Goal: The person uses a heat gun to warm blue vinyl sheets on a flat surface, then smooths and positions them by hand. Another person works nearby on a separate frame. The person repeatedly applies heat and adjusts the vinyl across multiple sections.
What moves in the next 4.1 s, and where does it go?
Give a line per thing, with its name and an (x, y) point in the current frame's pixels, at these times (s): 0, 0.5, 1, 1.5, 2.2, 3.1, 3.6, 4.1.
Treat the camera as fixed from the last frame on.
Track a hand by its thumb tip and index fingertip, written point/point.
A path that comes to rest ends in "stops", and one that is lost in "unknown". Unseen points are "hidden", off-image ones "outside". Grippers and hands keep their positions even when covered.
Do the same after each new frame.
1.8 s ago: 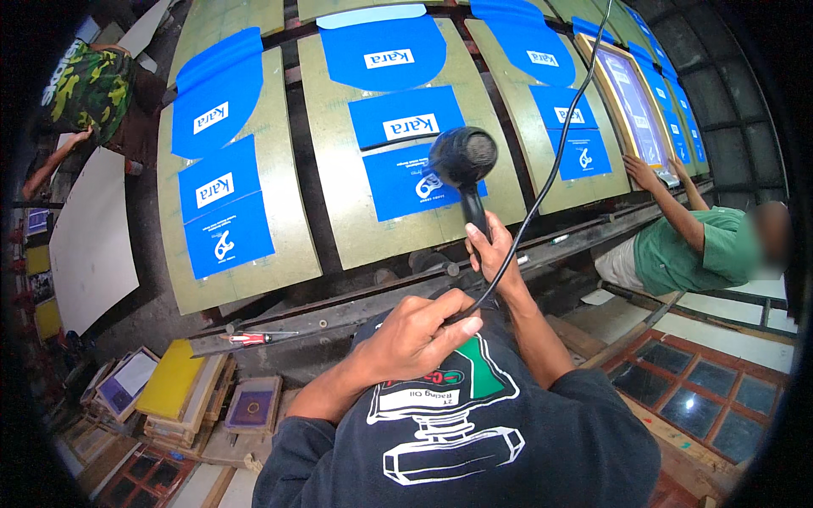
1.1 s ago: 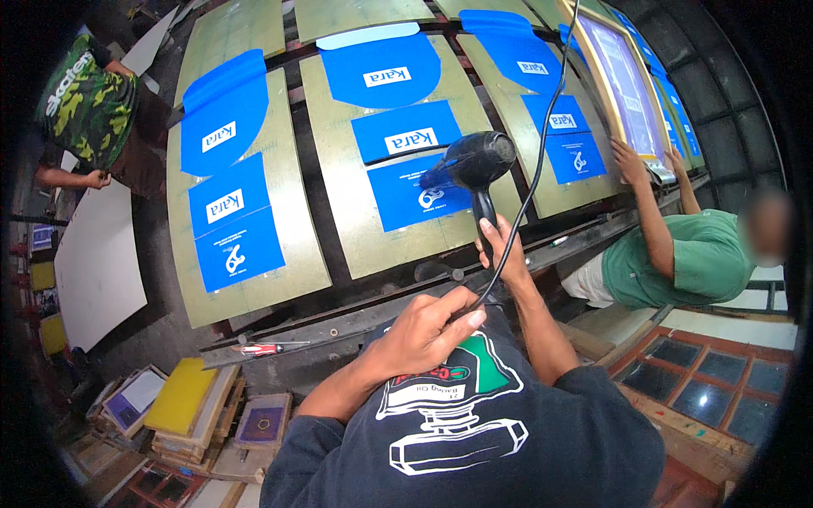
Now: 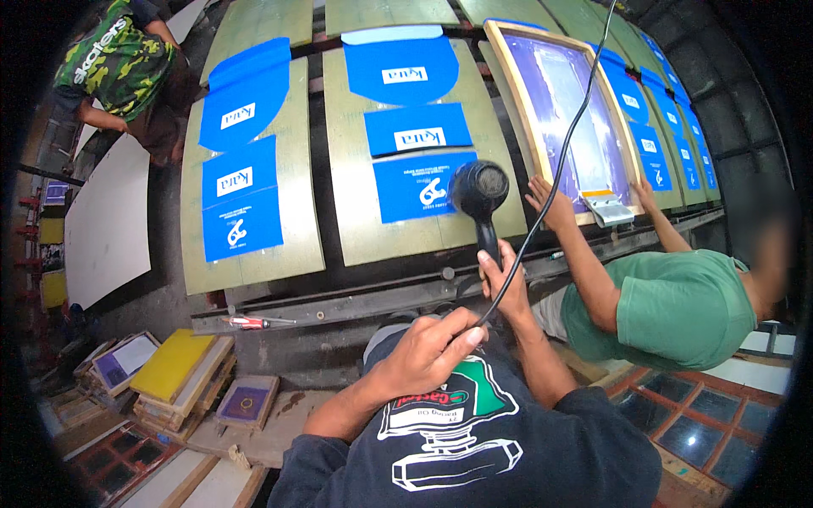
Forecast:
black hair dryer: (479, 193) (468, 203) (281, 203) (224, 121) (228, 113) (243, 94) (248, 87) (234, 109)
left hand: (480, 337)/(480, 335) (456, 363)/(459, 359) (240, 346)/(255, 347) (159, 248)/(170, 256) (135, 197)/(144, 209) (142, 157)/(148, 171) (138, 152)/(155, 147) (137, 148)/(146, 160)
right hand: (482, 253)/(482, 256) (467, 268)/(467, 258) (283, 266)/(287, 265) (216, 169)/(223, 175) (208, 159)/(222, 162) (216, 135)/(233, 139) (220, 129)/(236, 135) (203, 156)/(228, 153)

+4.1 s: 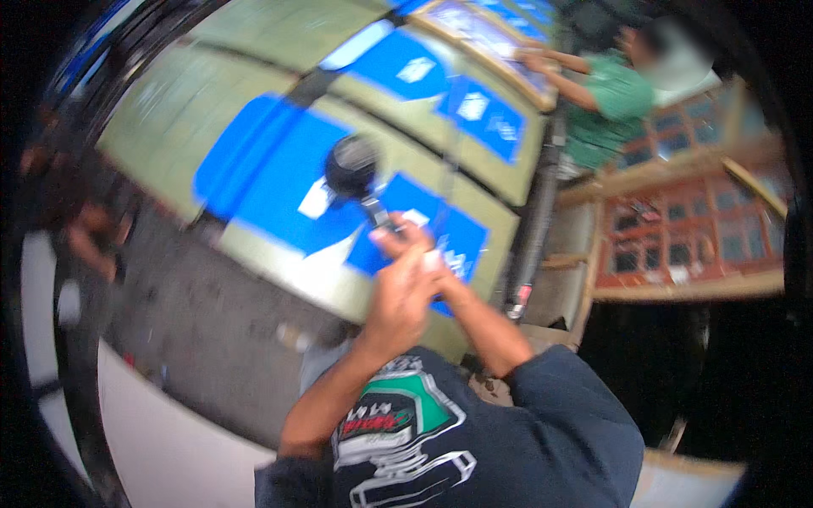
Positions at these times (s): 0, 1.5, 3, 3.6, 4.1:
black hair dryer: (353, 171) (351, 149) (377, 156) (421, 194) (460, 201)
left hand: (430, 257)/(438, 261) (441, 245)/(439, 263) (454, 266)/(448, 289) (492, 297)/(485, 317) (477, 302)/(470, 308)
right hand: (374, 240)/(386, 216) (364, 209)/(367, 202) (386, 218)/(391, 209) (422, 269)/(427, 255) (460, 260)/(460, 249)

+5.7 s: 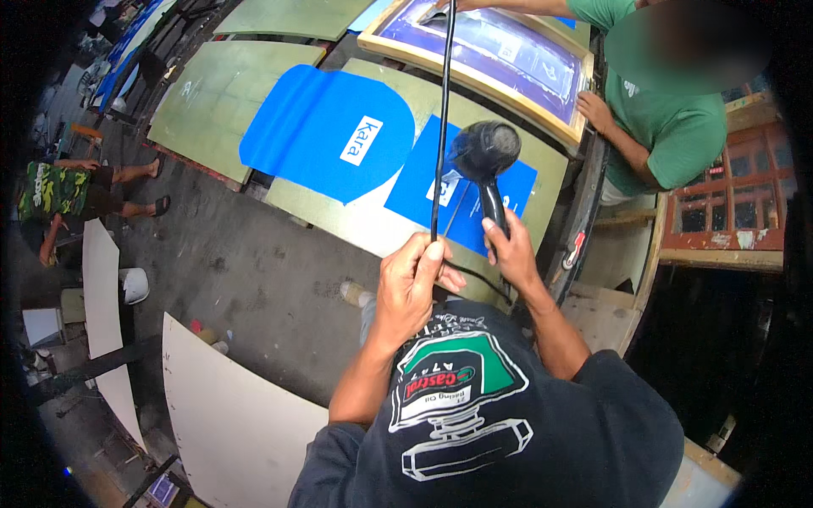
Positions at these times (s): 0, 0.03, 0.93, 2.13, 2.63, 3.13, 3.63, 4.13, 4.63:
black hair dryer: (484, 155) (482, 155) (486, 180) (463, 166) (502, 136) (543, 158) (529, 168) (525, 191) (538, 198)
left hand: (436, 241)/(447, 258) (434, 242)/(445, 259) (480, 252)/(483, 265) (543, 222)/(536, 235) (514, 220)/(516, 235) (480, 226)/(483, 246) (455, 216)/(462, 236) (452, 222)/(456, 242) (468, 234)/(466, 252)
right hand: (485, 222)/(486, 216) (485, 222)/(486, 215) (489, 251)/(487, 238) (525, 221)/(512, 231) (513, 195)/(510, 194) (533, 222)/(531, 216) (515, 229)/(518, 222) (505, 254)/(508, 245) (514, 257)/(519, 250)

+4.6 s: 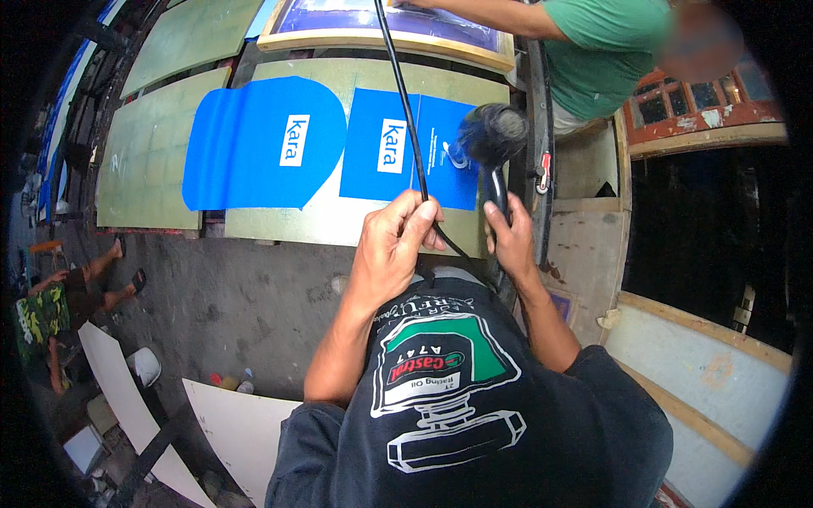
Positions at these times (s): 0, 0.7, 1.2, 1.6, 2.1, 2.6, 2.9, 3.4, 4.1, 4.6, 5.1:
black hair dryer: (492, 140) (485, 139) (503, 136) (507, 132) (513, 136) (498, 143) (492, 121) (275, 146) (79, 285) (40, 265) (39, 192)
left hand: (431, 204)/(436, 221) (446, 190)/(451, 210) (452, 197)/(456, 215) (457, 187)/(460, 206) (457, 187)/(458, 209) (442, 186)/(447, 206) (388, 186)/(402, 203) (241, 196)/(263, 201) (68, 312)/(74, 277) (37, 274)/(37, 253) (32, 200)/(39, 179)
right hand: (487, 206)/(489, 197) (491, 206)/(491, 197) (502, 201)/(501, 197) (505, 196)/(505, 193) (507, 197)/(509, 193) (494, 204)/(491, 206) (491, 190)/(484, 179) (310, 246)/(307, 186) (104, 260)/(85, 258) (46, 214)/(40, 200) (50, 168)/(56, 160)

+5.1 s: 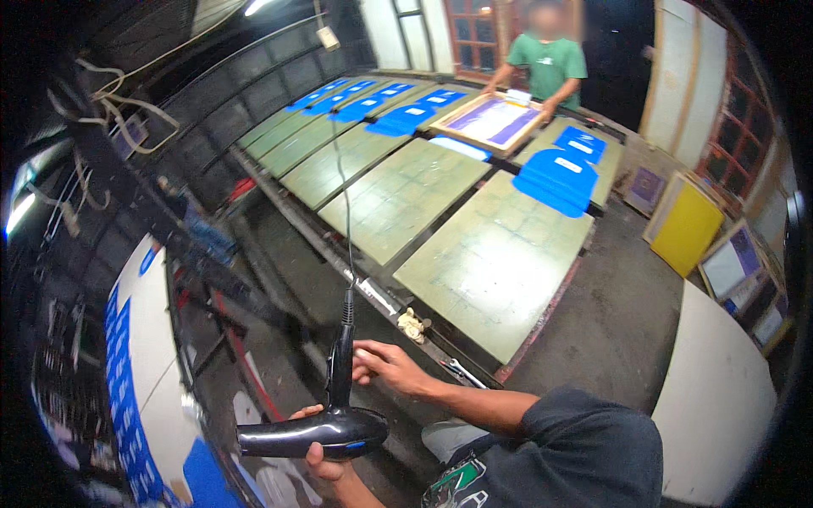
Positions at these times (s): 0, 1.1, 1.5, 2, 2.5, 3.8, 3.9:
black hair dryer: (325, 429) (89, 197) (84, 138) hidden hidden hidden hidden
left hand: (317, 448)/(301, 411) (94, 194)/(86, 185) (99, 112)/(93, 112) (111, 127)/(104, 129) (144, 208)/(132, 202) (231, 462)/(228, 463) (230, 463)/(228, 464)
right hand: (360, 351)/(349, 350) (116, 120)/(117, 126) (106, 83)/(107, 88) (103, 97)/(98, 103) (187, 196)/(187, 203) (435, 448)/(443, 447) (433, 454)/(440, 454)

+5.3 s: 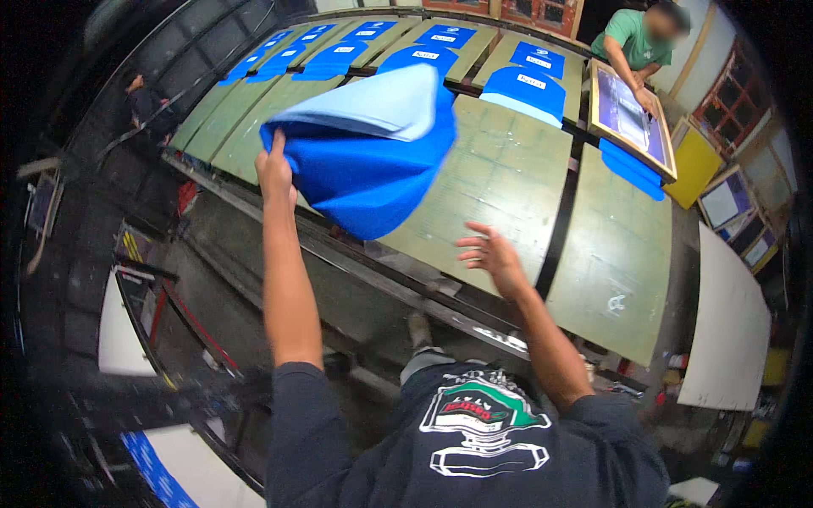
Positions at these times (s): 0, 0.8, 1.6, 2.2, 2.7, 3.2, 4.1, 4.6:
stack of blue fabric sheets: (362, 152) (345, 174) (345, 176) (335, 159) (339, 169) (359, 175) (374, 184) (351, 160)
single blue fabric sheet: hidden hidden hidden hidden (348, 148) (445, 114) (507, 213) (508, 210)
left hand: (278, 131)/(288, 131) (323, 209)/(319, 219) (319, 206)/(321, 217) (323, 176)/(320, 196) (328, 182)/(322, 190) (316, 202)/(309, 205) (351, 188)/(333, 193) (387, 181)/(388, 183)
right hand: (493, 227)/(468, 225) (430, 238)/(437, 240) (442, 237)/(447, 239) (336, 201)/(344, 191) (362, 174)/(364, 176) (502, 88)/(502, 92) (507, 236)/(509, 241) (509, 228)/(512, 228)

